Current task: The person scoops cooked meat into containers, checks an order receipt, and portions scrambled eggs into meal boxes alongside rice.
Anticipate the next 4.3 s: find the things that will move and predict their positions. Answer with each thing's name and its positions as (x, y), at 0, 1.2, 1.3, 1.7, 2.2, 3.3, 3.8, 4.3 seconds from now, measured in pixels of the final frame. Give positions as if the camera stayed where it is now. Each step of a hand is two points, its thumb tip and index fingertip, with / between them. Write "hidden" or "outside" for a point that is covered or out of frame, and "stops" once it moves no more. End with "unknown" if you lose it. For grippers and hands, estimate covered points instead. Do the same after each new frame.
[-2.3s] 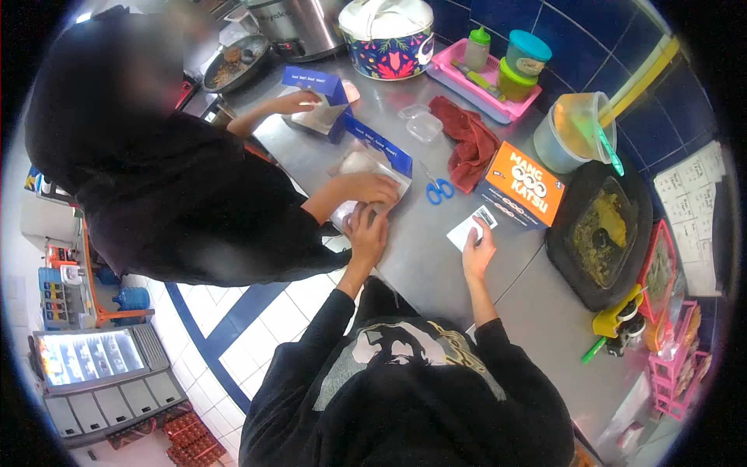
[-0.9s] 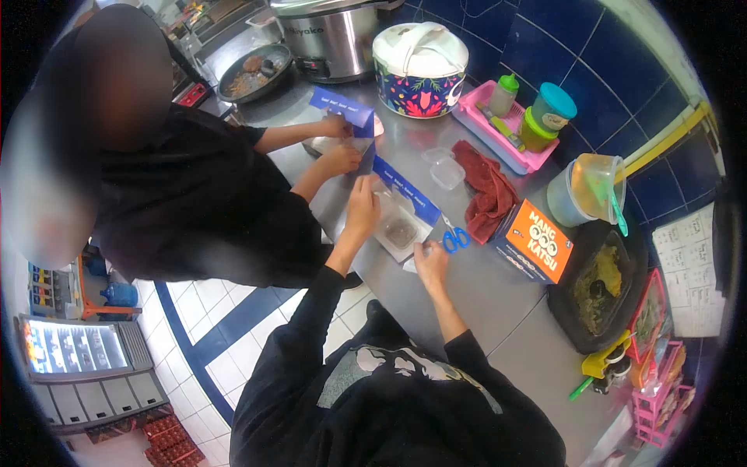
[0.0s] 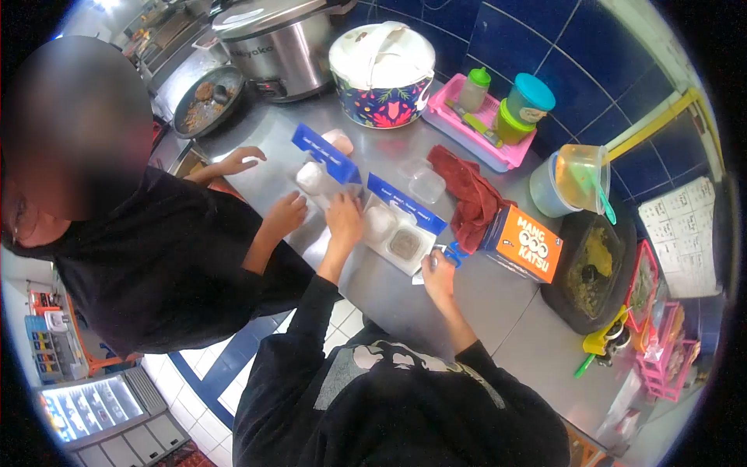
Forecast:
blue meal box with rice: (326, 170) outside hidden hidden hidden hidden hidden hidden
long receipt with green highlight: (427, 267) (228, 456) (152, 459) outside (179, 439) (51, 280) (65, 281) (74, 283)
short white order receipt: hidden hidden hidden hidden hidden (54, 285) (67, 281) (76, 283)
left hand: (358, 201)/(350, 197) (345, 348)/(337, 336) (300, 382)/(284, 373) outside (177, 449)/(173, 441) (53, 284)/(54, 275) (65, 280)/(68, 276) (74, 284)/(78, 279)
right hand: (425, 256)/(429, 256) (226, 446)/(164, 432) (147, 454)/(90, 436) outside (143, 421)/(128, 427) (51, 282)/(47, 275) (71, 300)/(66, 293) (81, 305)/(73, 293)

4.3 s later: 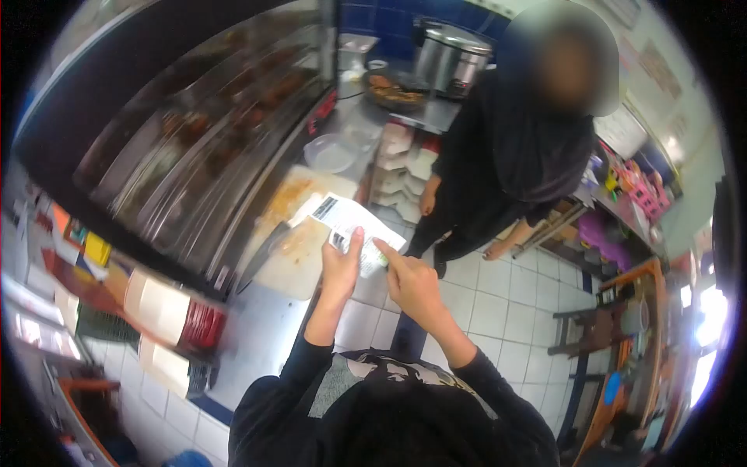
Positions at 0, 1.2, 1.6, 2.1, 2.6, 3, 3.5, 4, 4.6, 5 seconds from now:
long receipt with green highlight: (357, 226) (150, 430) (165, 451) outside outside (192, 461) (205, 416) (210, 409) stops
short white order receipt: (338, 242) hidden hidden outside hidden hidden hidden hidden hidden hidden
left hand: (360, 229)/(358, 222) (147, 430)/(144, 427) (163, 447)/(155, 440) outside outside/(204, 460) (191, 463)/(182, 454) (216, 431)/(208, 422) (221, 422)/(211, 411) (216, 418)/(205, 407) (215, 417)/(205, 403)
right hand: (394, 270)/(381, 240) (227, 399)/(189, 377) (218, 396)/(186, 375) (441, 444)/(440, 440) (436, 463)/(437, 463) (393, 437)/(394, 437) unknown

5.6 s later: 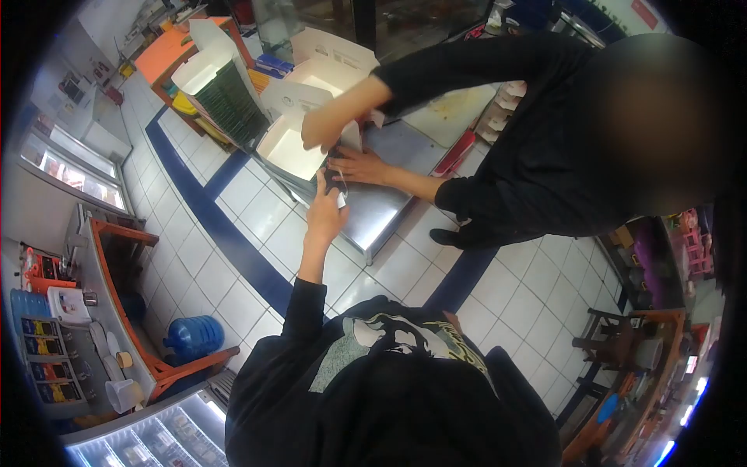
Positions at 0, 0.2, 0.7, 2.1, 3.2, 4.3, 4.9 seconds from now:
long receipt with green highlight: (340, 194) (342, 194) (342, 195) (629, 274) (616, 143) stops
left hand: (343, 207)/(340, 191) (344, 208)/(339, 197) (345, 209)/(339, 195) (642, 280)/(643, 265) (621, 146)/(618, 143) (616, 140)/(617, 134) (617, 141)/(616, 130)

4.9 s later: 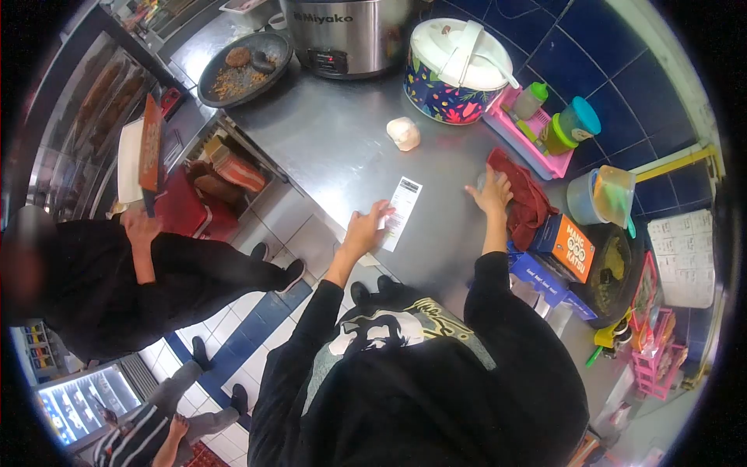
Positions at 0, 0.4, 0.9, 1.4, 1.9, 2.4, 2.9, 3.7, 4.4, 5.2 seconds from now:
blue meal box with rice: (567, 308) (567, 308) (567, 308) (567, 308) (567, 308) (567, 308) (567, 308) (567, 308) (585, 341) (587, 345)
blue meal box with rice: (531, 283) (531, 283) (531, 283) (531, 283) (531, 283) (531, 283) (510, 277) (578, 329) (562, 329) (562, 329)
short white order receipt: hidden hidden hidden (348, 265) (353, 330) (438, 369) (573, 337) (593, 368) (571, 369) (572, 367)
small clear lidded cup: (483, 184) (424, 180) (414, 186) (413, 183) (417, 189) stops
left hand: (384, 230)/(384, 202) (388, 229)/(388, 203) (388, 231)/(384, 210) (356, 262)/(350, 250) (335, 318)/(347, 284) (442, 365)/(445, 345) (495, 271)/(486, 255) (580, 340)/(581, 332) (583, 362)/(584, 362) (610, 264)/(592, 276)
right hand: (469, 188)/(489, 166) (406, 183)/(426, 160) (399, 174)/(423, 161) (388, 195)/(402, 169) (387, 244)/(381, 224) (446, 378)/(460, 363) (568, 346)/(570, 339) (594, 373)/(600, 367) (577, 368)/(580, 371) (640, 294)/(624, 298)

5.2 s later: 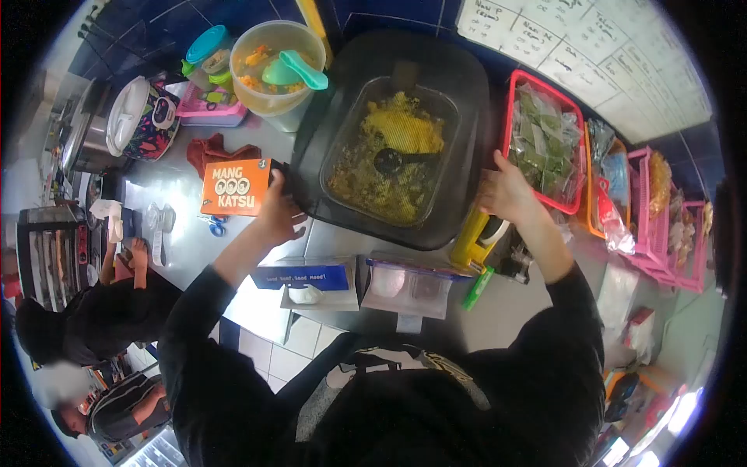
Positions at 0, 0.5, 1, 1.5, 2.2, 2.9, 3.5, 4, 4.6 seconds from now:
black mesh food cover: (389, 142) (445, 37) (437, 35) (430, 33) stops
black serving scoop: (399, 160) (395, 161) (406, 149) (417, 139) (401, 203) (405, 154) (406, 205) (437, 182) (427, 192)
left hand: (282, 166)/(310, 189) outside unknown
right hand: (496, 150)/(474, 174) (435, 166)/(432, 153) unknown

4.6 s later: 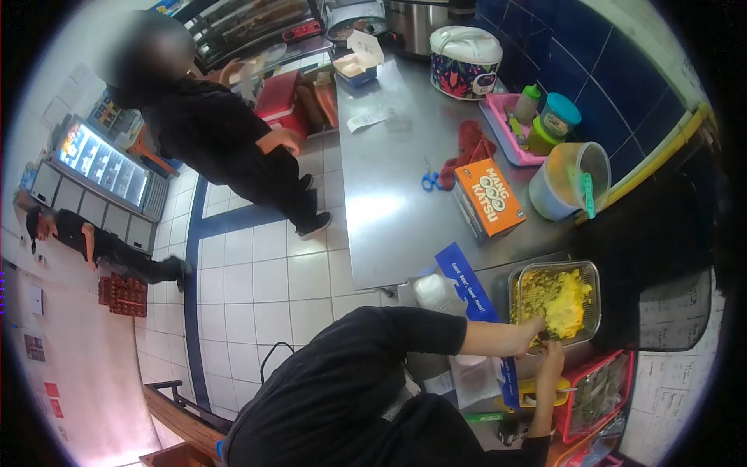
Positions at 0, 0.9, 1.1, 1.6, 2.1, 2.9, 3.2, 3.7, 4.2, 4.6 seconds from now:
black serving scoop: (540, 340) (533, 334) (530, 334) (541, 332) (533, 337) (553, 345) (571, 361) (484, 381) (487, 362) (486, 358)
left hand: (539, 328)/(539, 333) (544, 320)/(537, 336) (538, 318)/(543, 329) (540, 318)/(537, 330) (540, 316)/(542, 331) (538, 324)/(539, 333) (457, 373)/(475, 364) (446, 373)/(481, 363) (443, 365)/(472, 350) (444, 365)/(471, 352)
right hand: (546, 351)/(545, 344) (539, 355)/(538, 347) (537, 352)/(536, 346) (552, 336)/(550, 334) (545, 354)/(540, 345) (559, 352)/(557, 346) (567, 385)/(568, 375) (477, 403)/(481, 395) (475, 377)/(483, 373) (460, 373)/(477, 366)

